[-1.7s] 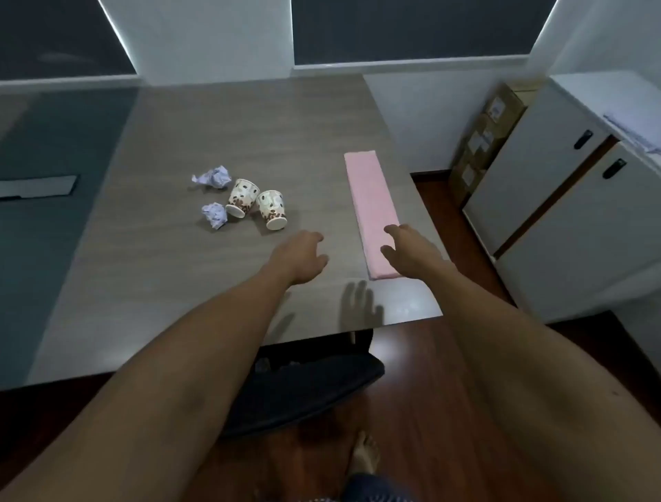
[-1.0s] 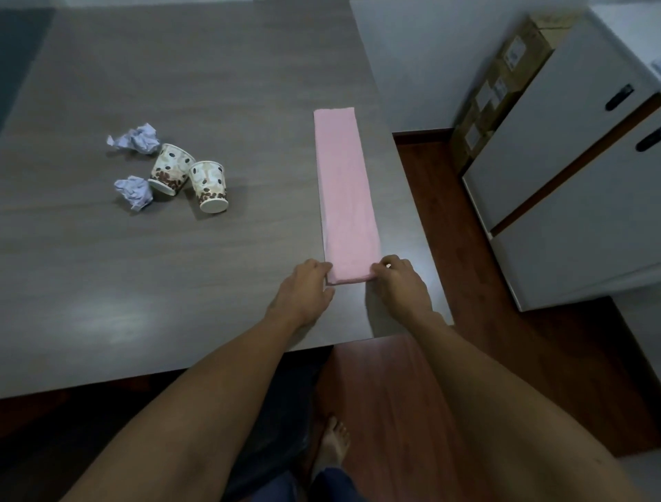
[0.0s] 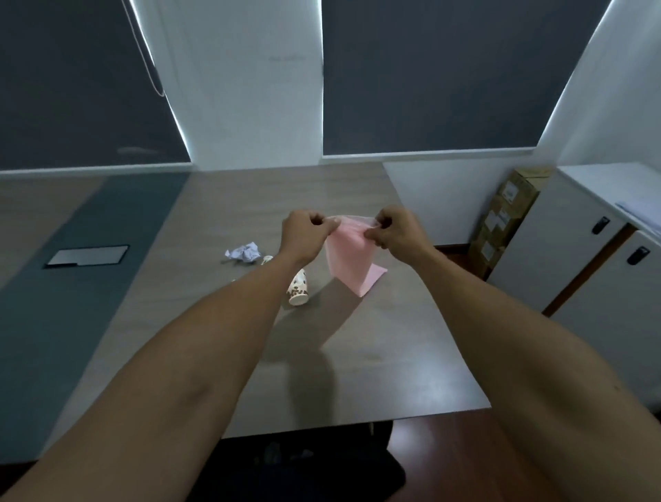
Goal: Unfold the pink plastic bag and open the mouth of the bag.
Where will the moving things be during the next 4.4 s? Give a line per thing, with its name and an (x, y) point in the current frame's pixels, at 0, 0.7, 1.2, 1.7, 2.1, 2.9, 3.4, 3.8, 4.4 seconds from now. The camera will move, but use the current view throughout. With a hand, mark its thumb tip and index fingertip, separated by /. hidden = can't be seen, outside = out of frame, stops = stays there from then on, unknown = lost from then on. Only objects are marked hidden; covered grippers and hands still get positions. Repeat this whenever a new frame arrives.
pink plastic bag: (353, 254) (332, 243) (329, 265) (338, 250) (334, 266) (334, 250) (285, 228) (286, 253) (301, 269)
left hand: (337, 220)/(331, 229) (314, 236)/(309, 230) (251, 231)/(254, 221) (249, 246)/(257, 243) (223, 236)/(236, 229) (289, 214)/(299, 218) (223, 194)/(237, 199) (188, 238)/(176, 242) (260, 223)/(264, 229)
right hand: (367, 235)/(375, 231) (339, 195)/(346, 214) (382, 246)/(391, 228) (418, 229)/(415, 223) (416, 219)/(403, 214) (363, 234)/(373, 204) (336, 243)/(325, 231) (383, 219)/(381, 209) (337, 193)/(327, 217)

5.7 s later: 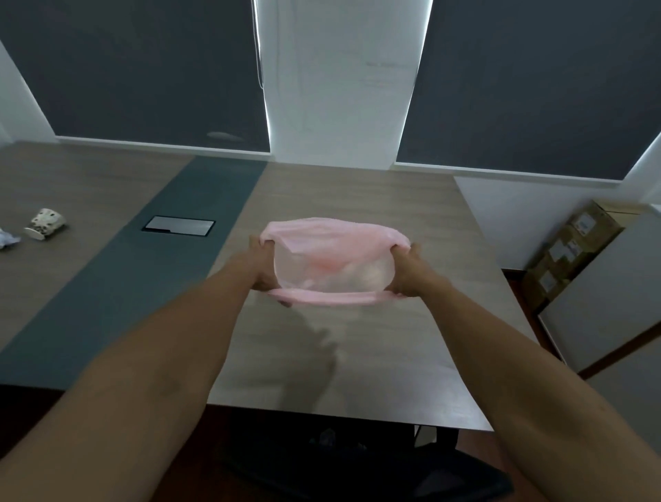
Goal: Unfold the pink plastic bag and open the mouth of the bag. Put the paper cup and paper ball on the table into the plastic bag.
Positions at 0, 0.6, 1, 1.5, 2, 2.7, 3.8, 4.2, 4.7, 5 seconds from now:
pink plastic bag: (333, 261) (325, 225) (300, 273) (274, 283) (261, 265) (270, 275) (266, 268) (270, 265) (274, 266) (276, 265)
patterned paper cup: (373, 284) (373, 284) (373, 284) (373, 284) (373, 284) (343, 265) (263, 281) stops
patterned paper cup: (347, 260) (347, 260) (347, 260) (347, 260) (347, 260) (347, 260) (347, 260) (347, 260) (337, 260) (331, 260)
crumpled paper ball: (321, 277) (321, 277) (321, 277) (321, 277) (321, 277) (321, 277) (317, 269) (283, 254) (261, 266) (261, 266)
left hand: (290, 305)/(267, 236) (270, 271)/(270, 208) (265, 302)/(254, 236) (211, 311)/(209, 253) (230, 274)/(206, 247) (243, 288)/(239, 261) (232, 278)/(234, 251) (240, 271)/(236, 236) (247, 267)/(241, 244) (244, 263)/(247, 248)
right hand: (385, 296)/(390, 248) (377, 253)/(384, 194) (334, 283)/(351, 232) (328, 296)/(335, 243) (327, 267)/(329, 251) (332, 275)/(355, 261) (314, 273)/(328, 264) (276, 256)/(285, 248) (320, 253)/(326, 242) (336, 259)/(345, 251)

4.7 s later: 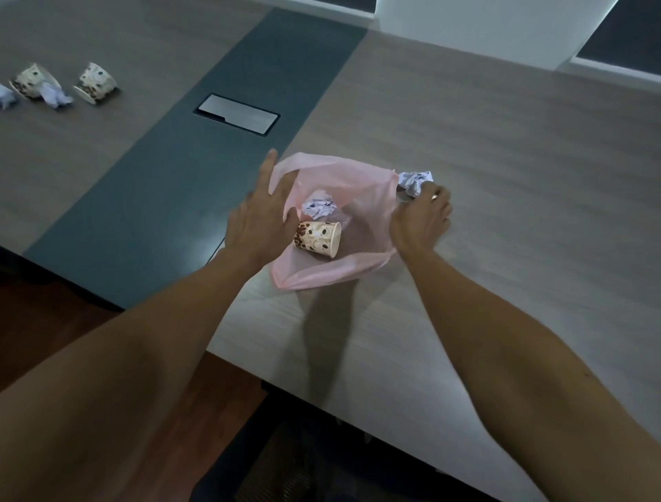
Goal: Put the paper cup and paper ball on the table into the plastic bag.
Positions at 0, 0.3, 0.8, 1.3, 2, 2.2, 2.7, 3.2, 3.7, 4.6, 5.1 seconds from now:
pink plastic bag: (335, 219) (339, 216) (336, 212) (339, 220) (330, 224) (332, 221) (334, 218) (332, 223) (404, 229) (517, 318) (522, 339)
patterned paper cup: (318, 238) (318, 238) (318, 238) (318, 238) (318, 238) (318, 238) (318, 238) (318, 238) (399, 274) (505, 335) (497, 332)
patterned paper cup: (430, 220) (421, 218) (365, 210) (353, 236) (353, 236) (353, 236) (353, 236) (353, 236) (440, 255) (554, 351) (556, 356)
crumpled paper ball: (319, 206) (319, 206) (319, 206) (319, 206) (319, 206) (319, 206) hidden hidden hidden (519, 303) (515, 310)
crumpled paper ball: (415, 182) (415, 182) (415, 182) (410, 180) (400, 179) (340, 200) (311, 210) (306, 213) (374, 259) (476, 309) (469, 313)
left hand: (295, 212)/(292, 175) (292, 204)/(301, 180) (299, 199)/(301, 155) (306, 195)/(301, 163) (283, 210)/(285, 169) (270, 209)/(291, 169) (276, 207)/(298, 169) (261, 214)/(281, 172) (316, 232)/(326, 171) (471, 321)/(482, 265) (453, 367)/(460, 336)
right hand: (408, 207)/(423, 190) (429, 216)/(446, 206) (381, 211)/(384, 212) (410, 203)/(421, 186) (393, 194)/(414, 193) (336, 222)/(354, 213) (343, 219)/(339, 217) (390, 229)/(384, 233) (524, 224)/(516, 242) (626, 370)/(616, 373) (638, 397)/outside

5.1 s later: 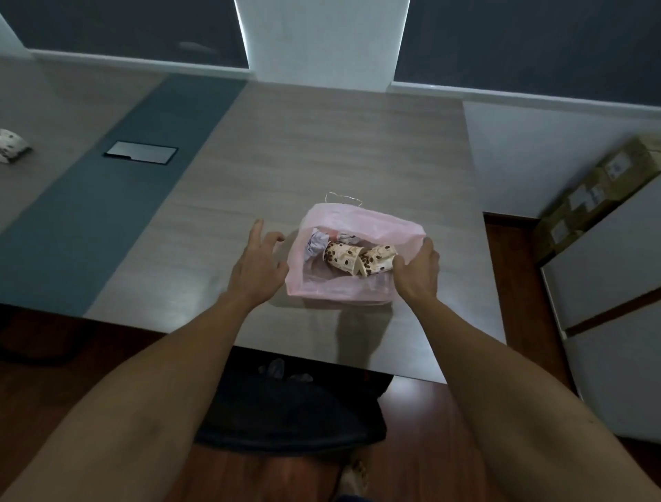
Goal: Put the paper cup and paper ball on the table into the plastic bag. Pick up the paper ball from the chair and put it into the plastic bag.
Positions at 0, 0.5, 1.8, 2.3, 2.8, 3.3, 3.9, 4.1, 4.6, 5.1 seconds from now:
black mesh office chair: (294, 414) (294, 414) (267, 416) (261, 432) outside outside (138, 478) stops
small crumpled paper ball: (302, 378) (302, 378) (302, 378) (302, 378) (302, 378) (302, 378) (302, 378) (302, 378) (302, 378) (195, 450)
crumpled paper ball: (274, 368) (274, 368) (274, 368) (274, 368) (274, 368) (274, 368) (274, 368) (274, 368) (274, 368) (186, 420)
left hand: (284, 264)/(283, 243) (226, 349)/(230, 313) (189, 436)/(181, 426) (155, 437)/(144, 431) outside outside (93, 448)/(92, 432) (141, 445)/(135, 430) (207, 459)/(189, 452) (210, 449)/(183, 452)
right hand: (399, 257)/(423, 240) (348, 337)/(362, 313) (316, 461)/(338, 433) (308, 473)/(325, 460) outside outside (213, 477)/(218, 482) (243, 441)/(242, 439) (230, 412)/(226, 400) (213, 421)/(181, 409)

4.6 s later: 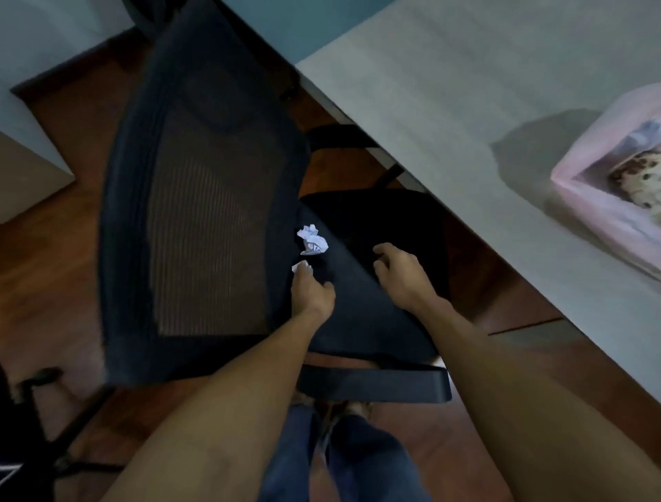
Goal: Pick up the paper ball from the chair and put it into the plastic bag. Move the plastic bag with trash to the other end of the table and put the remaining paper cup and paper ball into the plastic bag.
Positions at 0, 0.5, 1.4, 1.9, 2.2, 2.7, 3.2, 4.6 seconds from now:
black mesh office chair: (274, 254) (274, 254) (274, 254) (274, 254) (274, 254) (274, 254) (274, 254) (264, 279)
small crumpled paper ball: (302, 268) (305, 270) (366, 185) (637, 140) (659, 166) (627, 162) (607, 170) (607, 170)
crumpled paper ball: (312, 240) (312, 240) (448, 209) outside outside outside outside outside
left hand: (326, 285)/(311, 267) (316, 279)/(294, 264) (369, 207)/(374, 190) (650, 162)/(658, 131) outside outside (597, 85)/(595, 74) (125, 135)/(165, 133)
right hand: (379, 261)/(376, 247) (329, 259)/(310, 227) (443, 223)/(447, 206) outside outside outside outside (68, 314)/(149, 262)

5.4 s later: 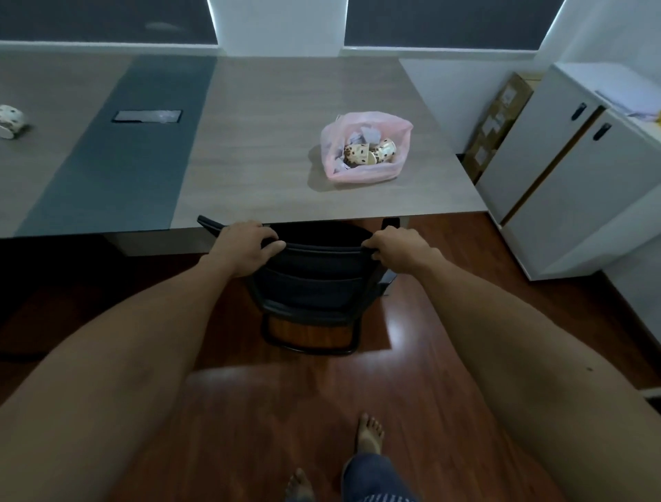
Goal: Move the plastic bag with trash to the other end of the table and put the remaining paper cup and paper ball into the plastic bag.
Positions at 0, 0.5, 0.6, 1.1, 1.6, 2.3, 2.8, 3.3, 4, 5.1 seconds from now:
pink plastic bag: (365, 147) (365, 147) (365, 147) (365, 147) (365, 147) (366, 149) (354, 136) (252, 111) (52, 140) (38, 107)
patterned paper cup: (357, 154) (357, 154) (357, 154) (357, 154) (357, 154) (357, 154) (351, 146) (261, 130) (68, 161) (36, 123)
patterned paper cup: (383, 151) (383, 151) (383, 151) (383, 151) (383, 151) (383, 151) (371, 144) (277, 115) (79, 141) (61, 115)
black mesh office chair: (310, 277) (325, 256) (327, 255) (327, 256) (339, 255) (339, 255) (339, 255) (339, 255) (339, 255) hidden
crumpled paper ball: (371, 136) (371, 136) (371, 136) (371, 136) (371, 136) (362, 130) (356, 125) (258, 105) (39, 129) (27, 97)
left hand: (283, 242)/(274, 241) (320, 224)/(313, 218) (328, 221)/(320, 216) (333, 204)/(318, 211) (321, 160)/(319, 162) (345, 150)/(344, 139) (315, 125)/(318, 111) (199, 105)/(195, 83) outside outside
right hand: (377, 251)/(364, 247) (411, 218)/(405, 219) (416, 215)/(410, 215) (405, 206)/(396, 195) (402, 167)/(400, 166) (396, 146)/(397, 140) (387, 123)/(388, 118) (302, 82)/(292, 78) (95, 98)/(80, 92) (50, 86)/(58, 74)

